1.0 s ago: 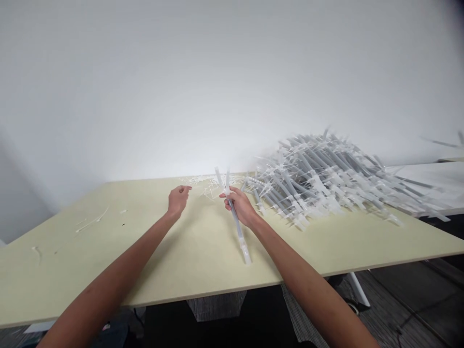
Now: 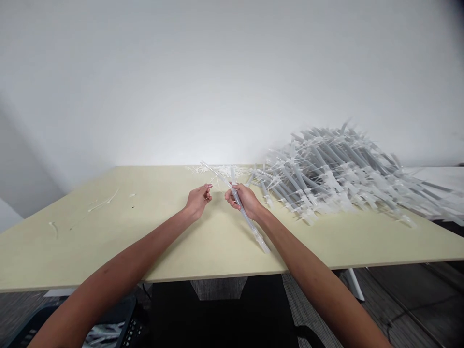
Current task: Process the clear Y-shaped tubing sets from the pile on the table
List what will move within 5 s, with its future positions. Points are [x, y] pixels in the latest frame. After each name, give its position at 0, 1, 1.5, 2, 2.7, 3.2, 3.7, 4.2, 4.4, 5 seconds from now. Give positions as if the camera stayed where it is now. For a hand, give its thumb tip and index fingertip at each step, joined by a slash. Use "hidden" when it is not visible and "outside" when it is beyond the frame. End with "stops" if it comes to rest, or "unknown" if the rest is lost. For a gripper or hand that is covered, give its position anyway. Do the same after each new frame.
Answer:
white zip tie: [214, 187] [225, 193] [228, 194] [228, 193] [225, 193] [227, 196] [225, 189] [226, 196] [228, 193] [225, 190]
left hand: [210, 184]/[212, 186] [224, 193]/[225, 194] [226, 195]/[227, 196] [226, 194]/[226, 197] [225, 194]/[223, 201] [224, 196]/[222, 199] [225, 188]/[225, 191] [224, 190]/[225, 201] [225, 191]/[223, 205] [224, 185]/[227, 191]

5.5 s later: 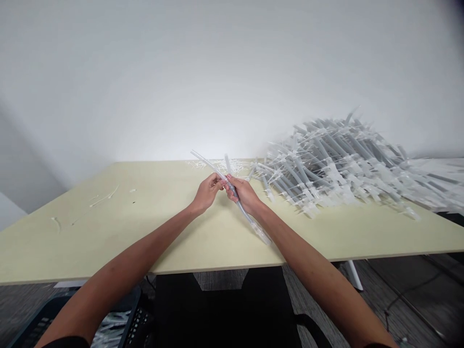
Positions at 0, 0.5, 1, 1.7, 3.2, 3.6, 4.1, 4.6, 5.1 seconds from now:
clear Y-shaped tubing set: [236, 197] [241, 200] [249, 197] [247, 193] [237, 189] [237, 191] [236, 190] [237, 191] [234, 189]
left hand: [226, 181]/[227, 183] [224, 185]/[223, 198] [216, 181]/[219, 182] [208, 183]/[209, 184] [218, 179]/[220, 186] [219, 179]/[224, 183] [220, 179]/[221, 182] stops
right hand: [231, 175]/[227, 186] [230, 178]/[229, 186] [238, 173]/[234, 177] [236, 177]/[240, 171] [234, 176]/[233, 175] [236, 175]/[233, 177] [244, 168]/[233, 176] [233, 177]/[231, 178] [244, 167]/[231, 176]

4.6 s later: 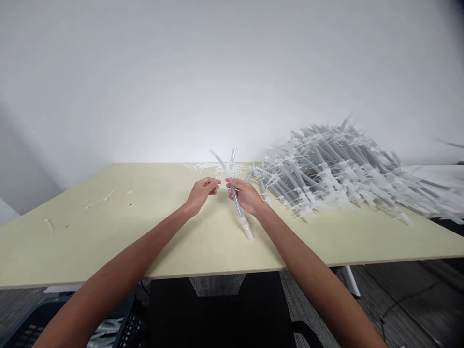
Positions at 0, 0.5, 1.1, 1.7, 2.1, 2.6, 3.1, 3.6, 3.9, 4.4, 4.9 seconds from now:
left hand: [218, 182]/[220, 184] [216, 181]/[218, 184] [218, 183]/[222, 182] [221, 185]/[222, 187] [222, 185]/[223, 189] [222, 187]/[221, 192] [222, 188]/[219, 192] [222, 184]/[221, 191] [221, 181]/[226, 193] [224, 185]/[228, 197] [225, 184]/[231, 193]
right hand: [230, 180]/[229, 182] [241, 171]/[228, 180] [231, 179]/[228, 181] [229, 180]/[227, 182] [227, 183]/[230, 184] [223, 188]/[226, 192] [227, 185]/[228, 190] [231, 179]/[228, 182] [230, 179]/[226, 180] [228, 182]/[226, 186] [230, 179]/[225, 182]

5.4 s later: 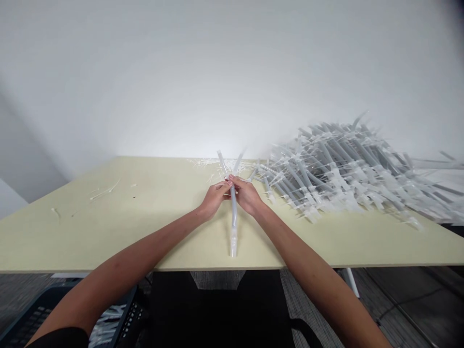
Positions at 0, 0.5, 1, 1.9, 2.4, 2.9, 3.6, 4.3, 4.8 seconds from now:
clear Y-shaped tubing set: [233, 199] [234, 198] [235, 195] [238, 199] [242, 196] [244, 164] stops
white zip tie: hidden hidden hidden hidden hidden hidden [213, 181] [226, 188] [230, 186]
left hand: [232, 182]/[239, 187] [232, 181]/[239, 190] [225, 181]/[228, 185] [226, 183]/[229, 192] [212, 177]/[212, 175] [213, 179]/[213, 178] [210, 175]/[208, 168] [221, 182]/[221, 185] [227, 184]/[229, 186]
right hand: [233, 177]/[229, 182] [233, 175]/[227, 178] [237, 175]/[234, 178] [232, 180]/[233, 185] [235, 174]/[233, 181] [243, 159]/[238, 154] [231, 180]/[232, 184] [232, 188]/[230, 185] [233, 185]/[231, 183]

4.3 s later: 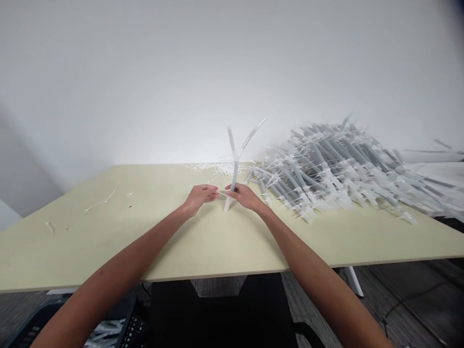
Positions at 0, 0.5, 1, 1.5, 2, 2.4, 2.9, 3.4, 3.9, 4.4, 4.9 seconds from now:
clear Y-shaped tubing set: [236, 170] [236, 168] [221, 168] [233, 168] [241, 171] [240, 170] [240, 169] [236, 168] [236, 170] [234, 169] [229, 169]
white zip tie: [222, 192] [226, 191] [227, 187] [227, 190] [231, 194] [231, 195] [230, 195] [224, 196] stops
left hand: [217, 187]/[218, 189] [223, 189]/[225, 190] [221, 186]/[223, 187] [224, 188]/[225, 189] [224, 193]/[227, 194] [232, 198]/[231, 193] [231, 197]/[229, 194] [226, 193]/[224, 195] [221, 192]/[225, 193] [225, 196]/[223, 197] [224, 195]/[222, 197]
right hand: [228, 192]/[227, 189] [229, 189]/[227, 187] [231, 183]/[226, 183] [229, 188]/[231, 189] [233, 192]/[234, 190] [232, 190]/[234, 190] [231, 189]/[233, 189] [224, 195]/[227, 188] [225, 196]/[229, 188] [225, 196]/[229, 189] [225, 189]/[225, 190]

